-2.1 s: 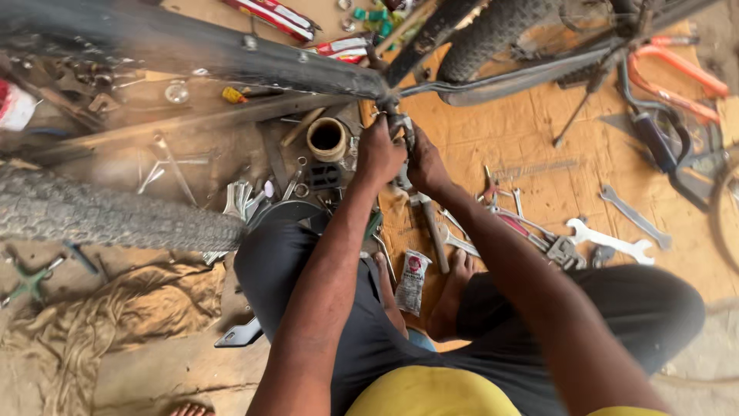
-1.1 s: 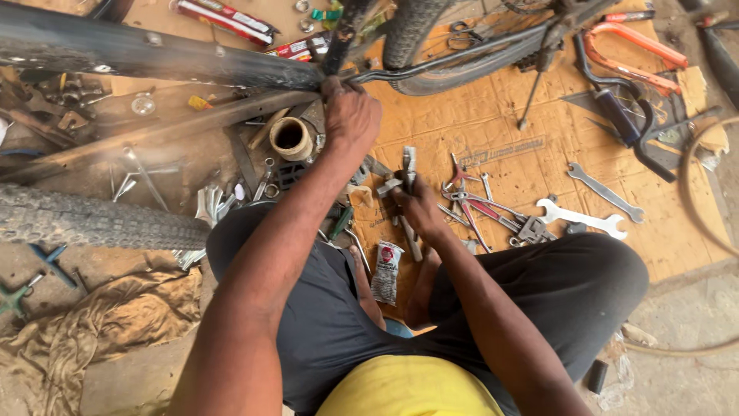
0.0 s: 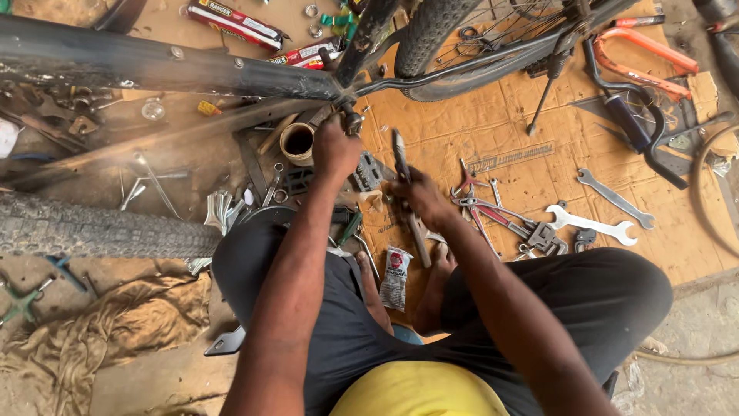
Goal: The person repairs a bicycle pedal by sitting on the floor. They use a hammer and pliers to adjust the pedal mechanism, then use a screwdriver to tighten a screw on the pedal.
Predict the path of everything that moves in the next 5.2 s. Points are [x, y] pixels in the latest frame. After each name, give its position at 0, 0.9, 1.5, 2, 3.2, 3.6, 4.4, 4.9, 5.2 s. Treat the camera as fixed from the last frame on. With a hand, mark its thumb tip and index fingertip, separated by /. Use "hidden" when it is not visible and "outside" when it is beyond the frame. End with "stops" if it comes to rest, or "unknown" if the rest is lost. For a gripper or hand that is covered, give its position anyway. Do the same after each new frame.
metal pliers: [401, 162] [330, 105] [335, 116] [400, 145] [450, 189] [418, 160] [428, 180] [430, 198] [415, 211]
crank arm with black pedal: [364, 168] [365, 158] [369, 159] [364, 173] [366, 182] [383, 163] [378, 178] [377, 171] [369, 168]
left hand: [356, 135]/[349, 132] [357, 137]/[353, 144] [362, 140]/[356, 143] [359, 142]/[349, 142] [369, 117]/[358, 110] [373, 119]/[366, 113] [373, 119]/[365, 115] [360, 143]/[353, 124] [372, 176]/[358, 163]
right hand: [391, 186]/[390, 179] [382, 180]/[385, 160] [390, 194]/[376, 176] [418, 171]/[416, 149] [435, 192]/[440, 193] [404, 170]/[402, 168] [412, 188]/[413, 192] [424, 204]/[434, 196] [409, 225]/[418, 218]

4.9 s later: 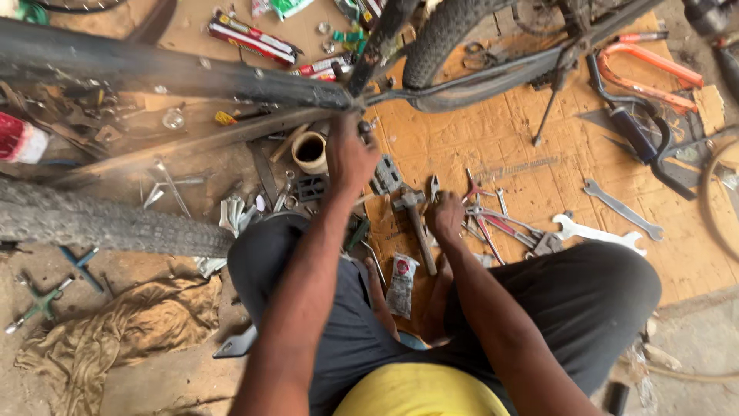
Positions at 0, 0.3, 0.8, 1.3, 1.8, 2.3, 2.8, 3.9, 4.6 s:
metal pliers: [434, 194] [415, 204] stops
hammer with wooden handle: [418, 229] [414, 218] [478, 176] [415, 135] [407, 144] [403, 135] [401, 138] [563, 178] [607, 198]
crank arm with black pedal: [383, 169] [376, 167] [422, 148] [438, 145] [440, 144] [435, 143] [438, 144] [435, 145] [439, 136]
left hand: [368, 141]/[362, 122] [379, 174]/[366, 161] [437, 159]/[414, 134] [397, 155]/[417, 121] [395, 157]/[406, 131] [392, 155]/[418, 125] [388, 150]/[431, 129] [447, 160]/[434, 130] [446, 158]/[435, 127]
right hand: [430, 205]/[440, 197] [414, 226]/[424, 218] [467, 178]/[469, 178] [396, 152]/[404, 127] [391, 161]/[403, 137] [386, 155]/[395, 132] [380, 151]/[394, 130] [508, 170]/[502, 164] [472, 174]/[461, 162]

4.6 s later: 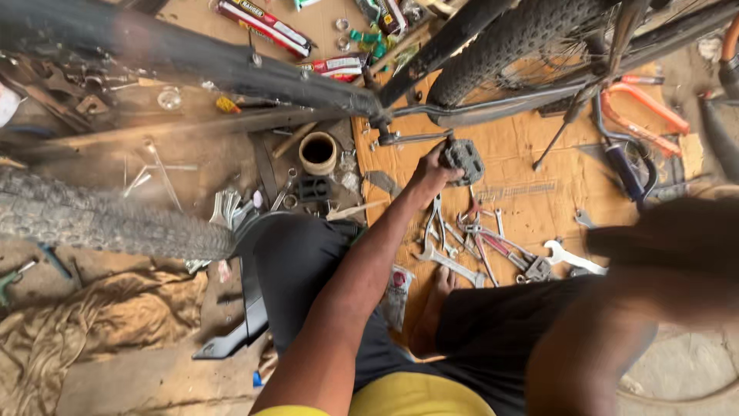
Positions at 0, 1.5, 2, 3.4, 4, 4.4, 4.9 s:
metal pliers: [436, 217] [438, 218] [426, 198] [409, 163] [419, 137] [418, 137] [417, 143]
hammer with wooden handle: [658, 240] [410, 262] stops
crank arm with black pedal: [453, 155] [406, 196] [375, 186] [402, 187] [390, 193] stops
left hand: [459, 177]/[448, 145] [398, 140]/[390, 142] [366, 161]/[361, 151] [395, 165]/[390, 159] [381, 166]/[378, 153] stops
right hand: [513, 202]/[500, 188] [417, 243]/[440, 227] [414, 217]/[411, 212] [402, 170]/[403, 158] [395, 139]/[391, 145] [392, 141]/[396, 156] [391, 141]/[390, 143]

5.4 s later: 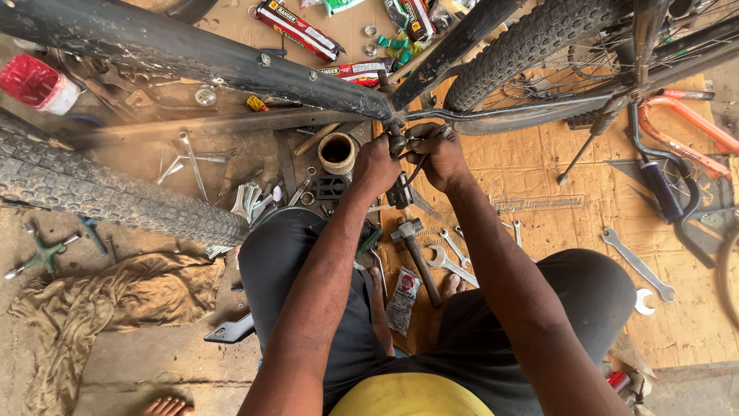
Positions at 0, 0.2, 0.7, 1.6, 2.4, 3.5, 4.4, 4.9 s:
metal pliers: [427, 146] [413, 160] [396, 156] [437, 212] stops
hammer with wooden handle: [417, 257] [417, 257] [417, 257] [417, 257] [535, 141] [445, 203] [408, 290] [408, 290]
crank arm with black pedal: [400, 185] [399, 183] [397, 174] [397, 174] [467, 162] [403, 182] [398, 184] [454, 212]
left hand: [394, 162]/[393, 151] [392, 165]/[397, 155] [373, 160]/[365, 156] [376, 131]/[382, 151] [391, 124]/[427, 138] [401, 134]/[397, 148] [381, 176]/[382, 169] [387, 178]/[382, 171]
right hand: [414, 138]/[411, 134] [416, 127]/[411, 137] [410, 123]/[394, 132] [427, 238]/[438, 237] [524, 165]/[516, 158] [436, 193]/[436, 204] [386, 162]/[403, 137] [405, 206]/[413, 201]

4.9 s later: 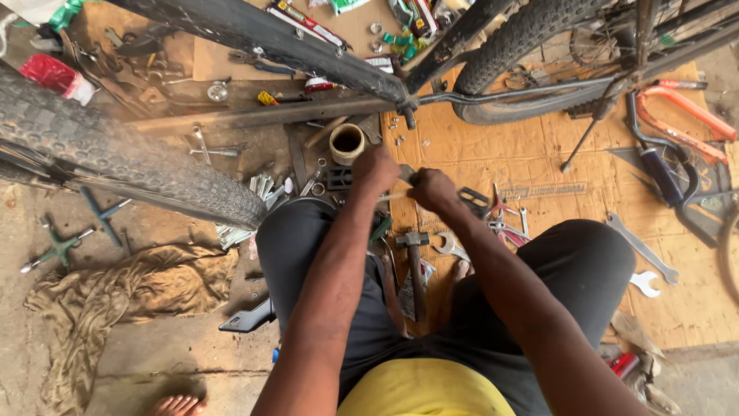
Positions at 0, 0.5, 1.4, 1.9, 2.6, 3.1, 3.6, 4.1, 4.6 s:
crank arm with black pedal: [457, 196] [460, 216] stops
long screwdriver with green handle: [380, 229] [380, 229] [380, 229] [380, 229] hidden hidden [382, 187] [370, 155] [371, 144]
left hand: [391, 164]/[386, 158] [415, 118]/[415, 126] [415, 118]/[413, 135] [413, 125]/[411, 131] [387, 153]/[393, 149] [357, 159]/[363, 150] [368, 137]/[356, 131] [383, 147]/[379, 147] [380, 136]/[381, 142]
right hand: [408, 194]/[416, 189] [434, 189]/[440, 177] [442, 201]/[447, 191] [427, 267]/[426, 268] [385, 243]/[383, 235] [403, 249]/[404, 247] [423, 253]/[416, 255] [332, 234]/[326, 224] [320, 200]/[306, 204]

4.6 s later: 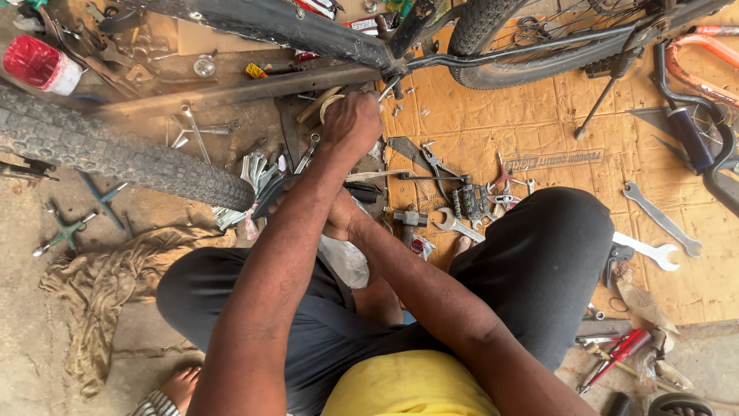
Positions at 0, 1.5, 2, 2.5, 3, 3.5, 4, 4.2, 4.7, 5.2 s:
long screwdriver with green handle: [360, 119] [326, 165] [339, 167] [328, 170] [333, 171] [349, 183] [402, 177] [409, 178] [432, 173] [514, 145]
left hand: [368, 111]/[369, 117] [309, 189]/[298, 210] [320, 191]/[313, 206] [309, 190]/[299, 206] [316, 194]/[310, 208] [334, 202]/[333, 213] [410, 196]/[415, 210] [411, 197]/[427, 216] [439, 185]/[465, 202] [537, 149]/[559, 161]
right hand: [300, 182]/[287, 187] outside outside outside outside outside outside outside outside [523, 149]/[530, 132]

